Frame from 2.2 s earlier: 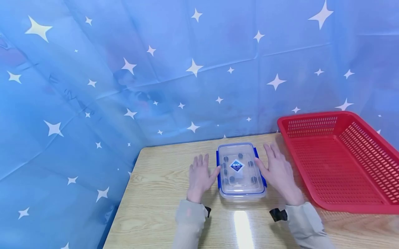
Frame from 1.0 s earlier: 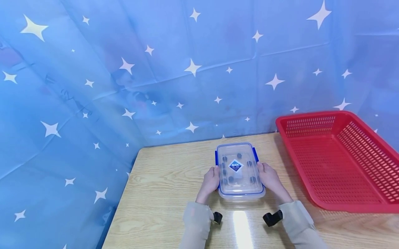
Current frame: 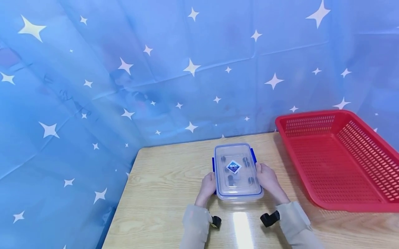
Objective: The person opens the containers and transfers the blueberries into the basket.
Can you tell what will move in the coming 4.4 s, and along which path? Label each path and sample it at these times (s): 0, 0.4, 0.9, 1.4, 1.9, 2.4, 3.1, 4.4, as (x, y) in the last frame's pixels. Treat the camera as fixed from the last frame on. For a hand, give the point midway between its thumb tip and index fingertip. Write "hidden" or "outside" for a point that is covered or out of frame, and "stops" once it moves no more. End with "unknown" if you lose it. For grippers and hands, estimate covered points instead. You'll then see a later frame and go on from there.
clear plastic lid with blue trim: (237, 169) (237, 171) (237, 171) (237, 171) (235, 167) (221, 168) (189, 182) (170, 202)
left hand: (221, 175) (222, 177) (219, 171) (224, 173) (221, 170) (207, 170) (176, 185) (160, 201)
right hand: (263, 167) (266, 174) (265, 171) (261, 173) (259, 169) (245, 172) (212, 187) (191, 210)

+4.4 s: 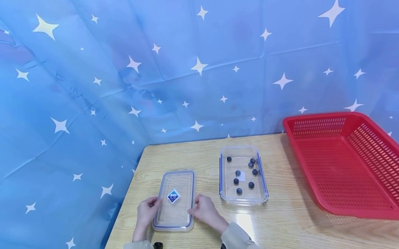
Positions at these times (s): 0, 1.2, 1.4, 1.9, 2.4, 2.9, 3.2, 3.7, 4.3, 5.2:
left hand: (165, 199) (164, 202) (164, 202) (161, 196) (178, 184) (195, 177) (207, 175) (220, 172) (228, 175) (228, 175)
right hand: (195, 209) (194, 211) (194, 211) (195, 198) (210, 186) (231, 178) (239, 176) (244, 178) (240, 179) (239, 180)

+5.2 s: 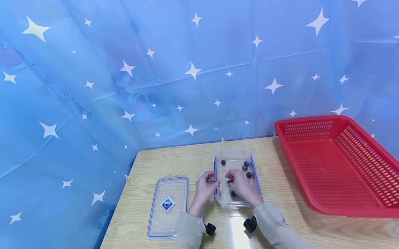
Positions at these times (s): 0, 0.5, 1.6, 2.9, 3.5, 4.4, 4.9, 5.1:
blueberry: (230, 184) (228, 185) (237, 167) (293, 143) (335, 133) (329, 132) (321, 137) (308, 151)
right hand: (233, 182) (233, 186) (241, 168) (292, 144) (323, 135) (323, 133) (320, 140) (321, 140)

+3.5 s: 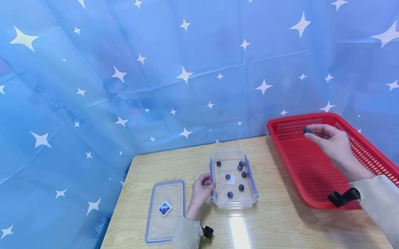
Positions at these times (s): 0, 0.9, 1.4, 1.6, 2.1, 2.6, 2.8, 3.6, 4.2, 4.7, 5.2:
blueberry: hidden (300, 130) (304, 135) (291, 149) stops
right hand: (312, 132) (312, 131) (311, 137) (311, 137) (311, 126) (298, 127) (293, 128) (267, 141) (252, 152) (240, 166) (232, 175)

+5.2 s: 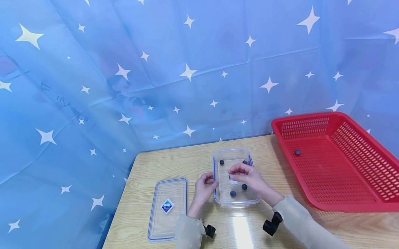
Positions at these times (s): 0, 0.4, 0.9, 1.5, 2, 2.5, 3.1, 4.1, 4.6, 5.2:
blueberry: (233, 194) (233, 194) (233, 194) (233, 194) (232, 194) (231, 193) (229, 183) (244, 159) (265, 148) (290, 140)
right hand: (235, 174) (231, 180) (232, 183) (234, 189) (235, 195) (236, 195) (234, 182) (249, 157) (269, 145) (295, 136)

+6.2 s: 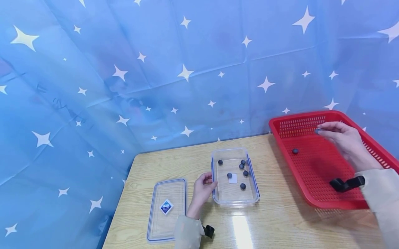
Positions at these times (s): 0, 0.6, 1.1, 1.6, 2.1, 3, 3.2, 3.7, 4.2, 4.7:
blueberry: (318, 131) (306, 173) (306, 173) hidden hidden hidden hidden hidden hidden hidden
right hand: (325, 128) (329, 131) (322, 130) (305, 132) (290, 134) (262, 145) (257, 148) (243, 156) (233, 161) (229, 166)

